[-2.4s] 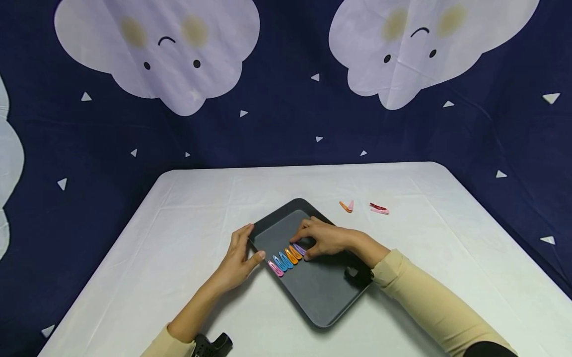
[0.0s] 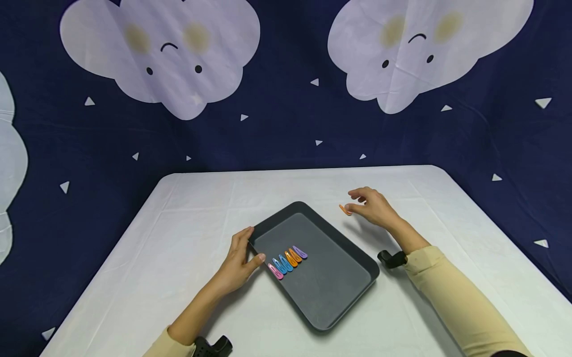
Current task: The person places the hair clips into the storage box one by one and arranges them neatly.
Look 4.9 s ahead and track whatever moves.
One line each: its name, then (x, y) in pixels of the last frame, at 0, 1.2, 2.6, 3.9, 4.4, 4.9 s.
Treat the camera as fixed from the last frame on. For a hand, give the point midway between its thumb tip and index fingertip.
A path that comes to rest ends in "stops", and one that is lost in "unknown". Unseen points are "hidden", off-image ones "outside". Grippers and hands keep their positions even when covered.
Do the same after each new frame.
light pink hair clip: hidden (351, 207) (351, 207) (334, 203) (315, 210) (305, 222)
right hand: (348, 200) (351, 205) (351, 207) (334, 204) (316, 211) (305, 223)

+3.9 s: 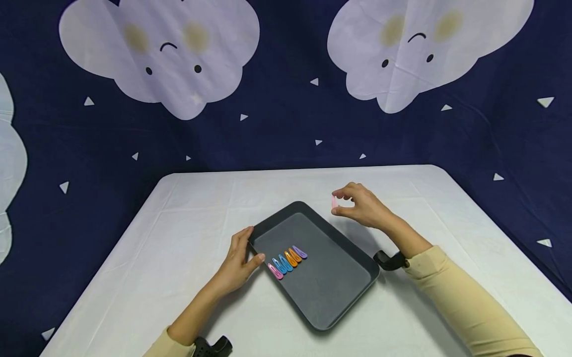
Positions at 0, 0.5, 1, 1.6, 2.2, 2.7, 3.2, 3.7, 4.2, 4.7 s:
light pink hair clip: (334, 202) (315, 210) (305, 221) (303, 238) (303, 245) stops
right hand: (334, 204) (316, 211) (305, 223) (302, 239) (302, 247) (302, 248) (301, 250) (302, 245) (308, 225) (321, 210)

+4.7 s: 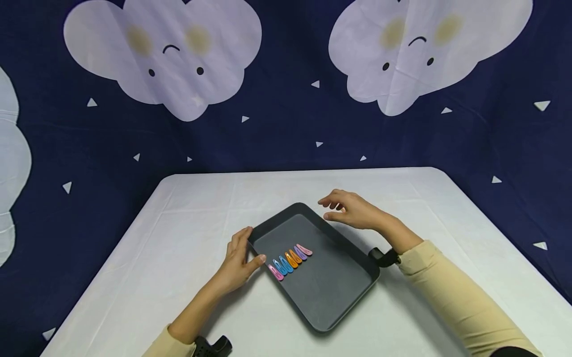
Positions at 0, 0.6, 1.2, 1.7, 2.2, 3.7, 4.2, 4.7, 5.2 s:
orange hair clip: (345, 212) (345, 212) (345, 212) (345, 212) (345, 212) (341, 208) (330, 208) (318, 216) (312, 230)
right hand: (322, 211) (339, 201) (351, 205) (352, 208) (351, 209) (341, 207) (331, 208) (317, 218) (312, 230)

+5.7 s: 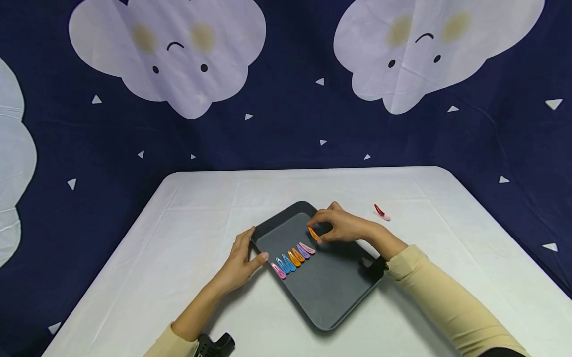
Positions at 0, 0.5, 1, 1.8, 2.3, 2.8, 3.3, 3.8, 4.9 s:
right hand: (313, 235) (311, 244) (311, 246) (312, 240) (327, 215) (348, 199) (370, 197) (382, 202) (380, 209)

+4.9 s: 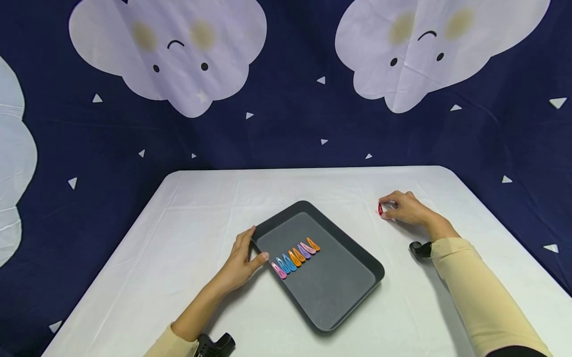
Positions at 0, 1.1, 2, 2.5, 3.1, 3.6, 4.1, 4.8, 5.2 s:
red hair clip: (380, 208) (380, 206) (353, 201) (335, 209) (322, 223) (319, 232) (318, 238) stops
right hand: (382, 208) (381, 206) (353, 203) (335, 211) (321, 225) (318, 233) (316, 240) stops

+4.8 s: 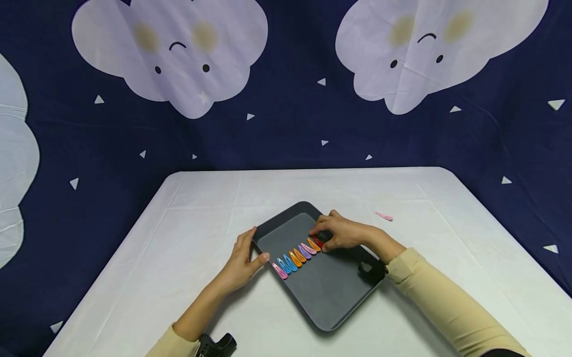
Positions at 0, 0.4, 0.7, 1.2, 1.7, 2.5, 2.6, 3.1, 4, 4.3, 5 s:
right hand: (316, 244) (317, 244) (319, 238) (329, 218) (350, 203) (381, 201) (384, 202) (393, 207) (392, 212) (387, 214) (385, 213)

